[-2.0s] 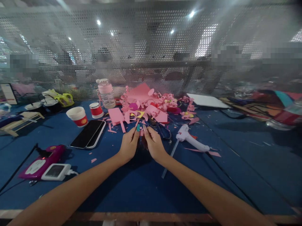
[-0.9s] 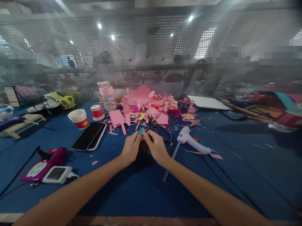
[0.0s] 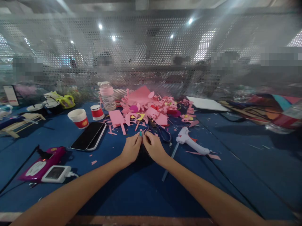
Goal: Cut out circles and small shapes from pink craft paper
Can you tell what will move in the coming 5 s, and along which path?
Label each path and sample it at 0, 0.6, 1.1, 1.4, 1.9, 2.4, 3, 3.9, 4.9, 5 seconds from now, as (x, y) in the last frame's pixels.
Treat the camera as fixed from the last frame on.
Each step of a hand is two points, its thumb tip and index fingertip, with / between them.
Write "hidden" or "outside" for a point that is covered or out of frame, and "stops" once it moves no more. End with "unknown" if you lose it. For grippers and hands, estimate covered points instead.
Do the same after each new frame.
left hand: (142, 134)/(144, 141) (143, 133)/(140, 142) (137, 130)/(137, 138) (139, 133)/(140, 138) (138, 132)/(142, 137) (137, 132)/(141, 137) (137, 133)/(141, 136) (137, 134)/(140, 138) (138, 136)/(141, 141) (138, 137)/(141, 141)
right hand: (143, 135)/(145, 142) (143, 132)/(145, 141) (142, 131)/(147, 140) (142, 129)/(144, 139) (144, 130)/(143, 139) (141, 132)/(143, 140) (143, 134)/(138, 135) (143, 135)/(139, 137) (142, 137)/(138, 140) (142, 137)/(138, 140)

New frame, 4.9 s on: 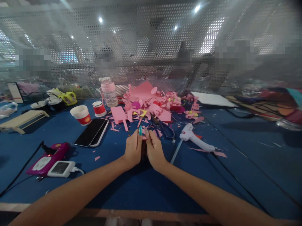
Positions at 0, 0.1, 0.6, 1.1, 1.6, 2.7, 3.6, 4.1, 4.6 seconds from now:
right hand: (145, 134)/(141, 137) (145, 134)/(141, 137) (146, 131)/(145, 138) (145, 130)/(147, 138) (145, 128)/(146, 136) (145, 132)/(146, 139) (146, 129)/(148, 138) (145, 131)/(145, 138) (145, 132)/(146, 140)

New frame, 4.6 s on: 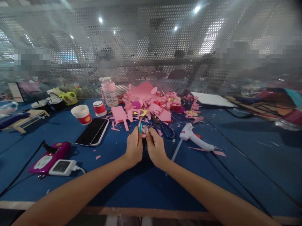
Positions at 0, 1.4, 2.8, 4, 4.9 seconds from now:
left hand: (141, 131)/(144, 135) (140, 130)/(142, 125) (143, 135)/(145, 140) (144, 131)/(142, 126) (141, 129)/(144, 131)
right hand: (146, 131)/(146, 139) (147, 126)/(148, 136) (148, 130)/(147, 139) (155, 123)/(143, 131) (147, 128)/(149, 137)

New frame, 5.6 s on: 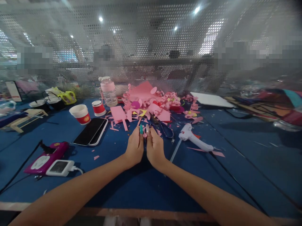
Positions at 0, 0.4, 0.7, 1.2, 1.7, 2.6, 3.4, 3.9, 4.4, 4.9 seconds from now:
left hand: (142, 132)/(145, 130) (142, 132)/(144, 130) (141, 131)/(142, 136) (141, 129)/(145, 132) (141, 132)/(145, 134) (142, 129)/(144, 133) (143, 130)/(144, 125) (146, 133)/(146, 125) (142, 130)/(144, 123) (142, 131)/(146, 127)
right hand: (148, 131)/(145, 137) (149, 131)/(147, 138) (148, 130)/(147, 138) (146, 129)/(145, 137) (147, 132)/(146, 140) (146, 129)/(146, 137) (149, 129)/(149, 138) (156, 124)/(148, 130) (159, 118)/(144, 130) (146, 126)/(142, 130)

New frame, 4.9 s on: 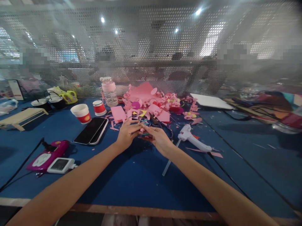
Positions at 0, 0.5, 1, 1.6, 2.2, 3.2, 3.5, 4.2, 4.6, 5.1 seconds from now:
small pink paper craft piece: (142, 130) (143, 133) (144, 131) (144, 133) (144, 134) (142, 128) (141, 128) (131, 125) hidden hidden
left hand: (141, 131)/(145, 127) (144, 135)/(144, 133) (140, 129)/(141, 134) (141, 132)/(141, 138) (141, 133)/(143, 138) (141, 130)/(145, 123) (142, 130)/(145, 124) (138, 125)/(138, 120) (136, 126)/(136, 119) (133, 126)/(133, 122)
right hand: (145, 126)/(141, 130) (145, 129)/(145, 135) (146, 129)/(148, 137) (146, 131)/(146, 139) (147, 131)/(146, 140) (154, 121)/(144, 130) (152, 120)/(143, 130) (165, 116)/(156, 125) (148, 127)/(146, 136) (141, 136)/(140, 138)

